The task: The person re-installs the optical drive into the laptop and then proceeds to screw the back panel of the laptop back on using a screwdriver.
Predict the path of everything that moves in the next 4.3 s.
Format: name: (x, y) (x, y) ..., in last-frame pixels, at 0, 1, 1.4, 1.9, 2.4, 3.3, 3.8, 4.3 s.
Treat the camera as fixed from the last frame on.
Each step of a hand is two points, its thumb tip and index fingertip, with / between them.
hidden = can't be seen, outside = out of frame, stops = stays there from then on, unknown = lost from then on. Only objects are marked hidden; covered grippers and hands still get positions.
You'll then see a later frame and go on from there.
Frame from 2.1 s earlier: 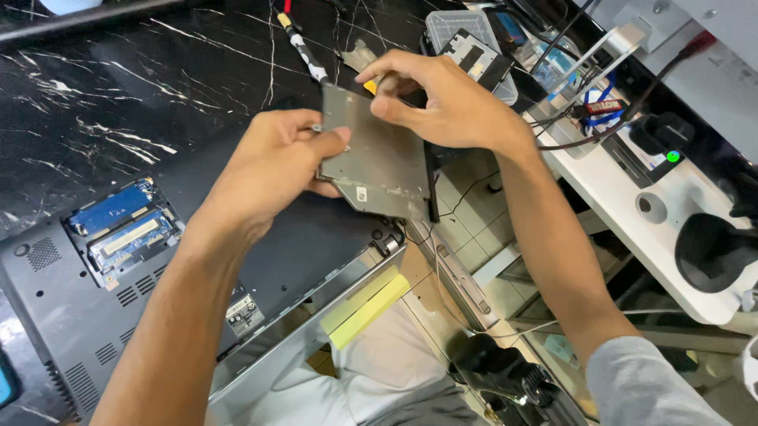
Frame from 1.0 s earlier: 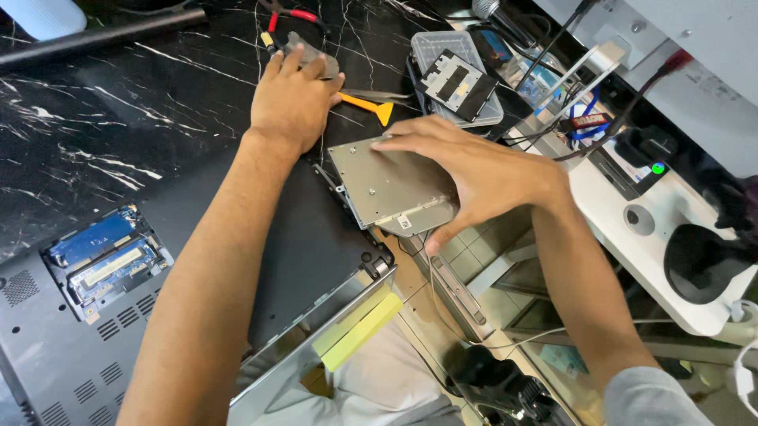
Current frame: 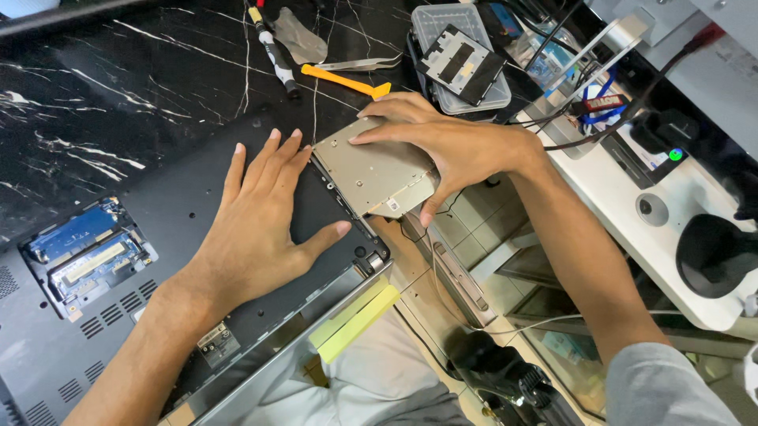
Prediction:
silver optical drive: (378, 168) (370, 171) (369, 171) (363, 185) (357, 179) (350, 186) (348, 189) (353, 192)
silver and black laptop: (172, 251) (172, 251) (172, 251) (172, 251) (172, 251) (165, 288) (172, 286) (174, 281)
left hand: (348, 232)/(310, 154) (346, 238)/(314, 161) (342, 240)/(324, 188) (341, 243)/(325, 186) (277, 283)/(251, 213) (113, 353)/(65, 310) (113, 349)/(65, 313) (121, 346)/(73, 304)
right hand: (425, 237)/(357, 150) (416, 239)/(349, 160) (414, 241)/(347, 162) (397, 255)/(328, 176) (392, 199)/(380, 143) (383, 186)/(370, 149) (376, 191)/(360, 155) (388, 252)/(319, 152)

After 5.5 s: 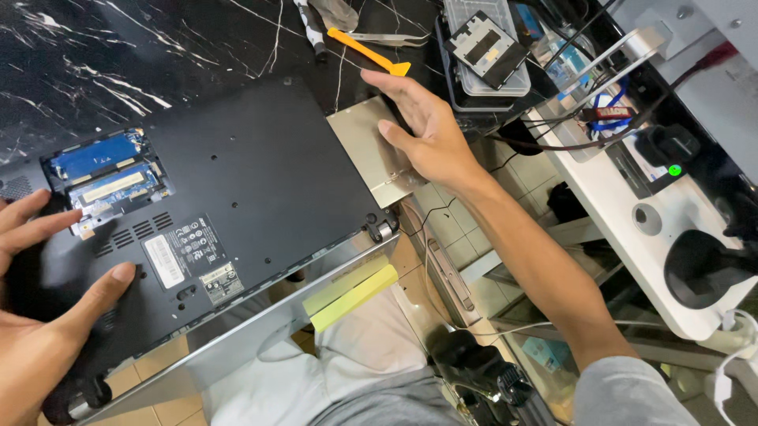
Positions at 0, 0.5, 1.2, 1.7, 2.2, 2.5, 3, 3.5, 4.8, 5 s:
silver and black laptop: (184, 220) (184, 220) (186, 220) (191, 212) (191, 212) (191, 212) (191, 212) (191, 212) (209, 214) (208, 219)
left hand: (123, 270)/(80, 224) (124, 270)/(79, 225) (119, 274)/(79, 229) (187, 275)/(153, 216) (373, 246)/(380, 192) (343, 258)/(378, 190) (345, 244)/(377, 194) (325, 267)/(318, 186) (145, 266)/(55, 210) (144, 267)/(51, 209)
right hand: (383, 130)/(367, 87) (379, 143)/(361, 97) (403, 216)/(356, 121) (407, 214)/(355, 121) (411, 210)/(358, 118) (414, 206)/(362, 117) (408, 217)/(364, 127) (406, 166)/(394, 90) (404, 150)/(394, 114) (393, 165)/(381, 130)

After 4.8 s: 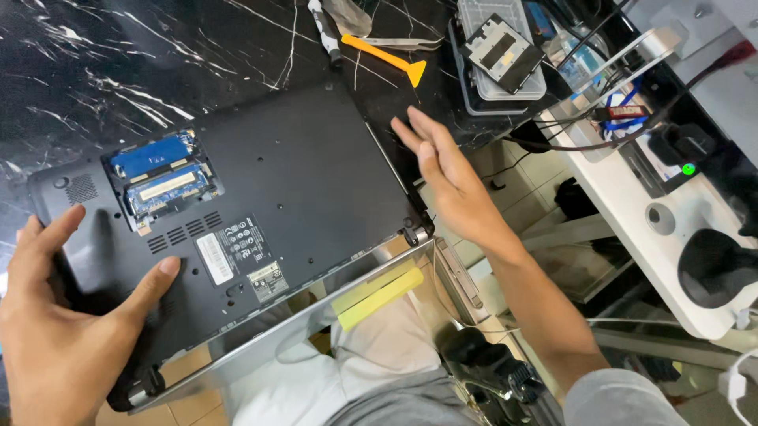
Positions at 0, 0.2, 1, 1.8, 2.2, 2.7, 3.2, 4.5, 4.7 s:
black and white screwdriver: (326, 31) (326, 31) (326, 31) (315, 10) (325, 11) (320, 8) (319, 7) (300, 5) (295, 3)
left hand: (171, 274)/(84, 222) (169, 275)/(81, 221) (173, 276)/(110, 220) (307, 246)/(285, 209) (314, 245)/(298, 208) (320, 242)/(301, 204) stops
right hand: (422, 157)/(409, 120) (411, 173)/(397, 137) (356, 225)/(374, 149) (315, 36)/(315, 10) (322, 30)/(322, 10) (349, 31)/(329, 13) (338, 23)/outside (325, 35)/(323, 29) (293, 18)/(297, 1)

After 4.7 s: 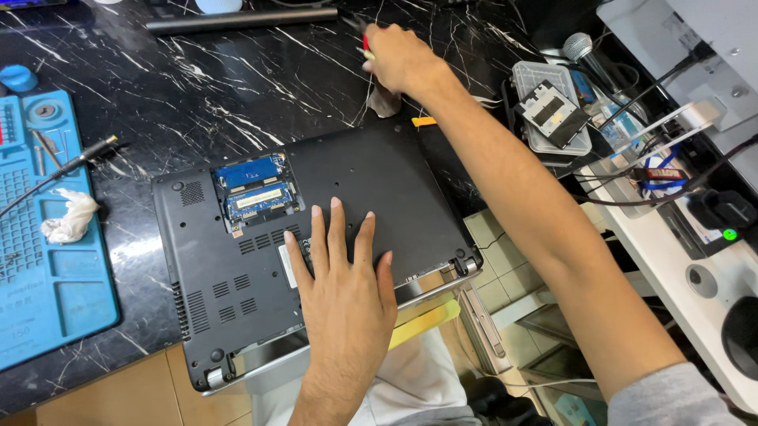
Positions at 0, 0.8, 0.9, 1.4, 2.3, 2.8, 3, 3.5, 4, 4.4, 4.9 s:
silver and black laptop: (308, 237) (308, 237) (308, 237) (310, 237) (326, 259) (358, 251) (401, 185) (412, 69) (459, 112) (399, 276) (333, 234)
black and white screwdriver: (372, 57) (401, 28) (416, 54) (474, 144) (503, 161) stops
left hand: (386, 261)/(371, 225) (387, 263)/(371, 226) (381, 265)/(366, 230) (202, 348)/(139, 337) (208, 357)/(201, 316) (86, 373)/(106, 298) (27, 312)/outside (217, 253)/outside (261, 287)/(173, 251) (288, 341)/(210, 334) (149, 289)/(67, 287)
right hand: (371, 70)/(376, 56) (382, 56)/(404, 37) (421, 65)/(423, 53) (475, 171)/(477, 176) (458, 243)/(445, 249) (597, 180)/(554, 210) outside/(702, 130) (688, 54)/(621, 16) (571, 105)/(500, 106) (481, 178)/(445, 220) (444, 133)/(436, 131)

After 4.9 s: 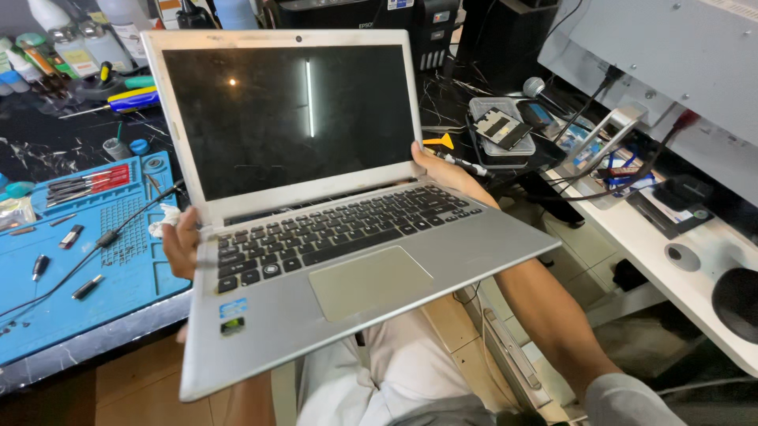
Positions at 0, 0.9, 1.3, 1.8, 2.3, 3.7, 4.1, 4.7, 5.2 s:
silver and black laptop: (332, 213) (301, 149) (299, 143) (291, 151) (294, 153) (299, 157) stops
black power cable with plug: (163, 196) (163, 196) (163, 196) (163, 196) (163, 196) (155, 197) (160, 204) (151, 202) (177, 189)
left hand: (210, 247)/(165, 239) (205, 193)/(236, 193) (197, 189)/(194, 193) (186, 187)/(183, 184) (208, 182)/(190, 175) (200, 182)/(209, 182) (200, 184)/(208, 179) (200, 195)/(205, 180) (236, 216)/(228, 199)
right hand: (407, 141)/(412, 150) (348, 93)/(351, 104) (345, 81)/(367, 100) (336, 92)/(342, 90) (332, 107)/(351, 89) (225, 180)/(220, 166) (218, 181)/(211, 166) (213, 178)/(211, 171) (288, 176)/(283, 161)

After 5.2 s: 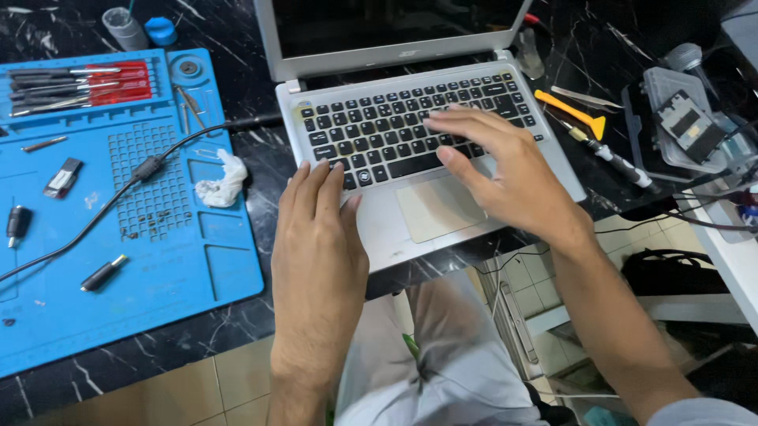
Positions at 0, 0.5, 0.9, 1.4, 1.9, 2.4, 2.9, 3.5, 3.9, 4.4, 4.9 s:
left hand: (352, 207)/(339, 175) (398, 184)/(368, 156) (385, 193)/(376, 168) (379, 210)/(380, 185) (381, 209)/(387, 194) (380, 209)/(387, 192) (385, 207)/(389, 190) stops
right hand: (440, 159)/(426, 127) (508, 165)/(502, 145) (516, 163)/(507, 149) (519, 161)/(509, 154) (530, 163)/(512, 160) stops

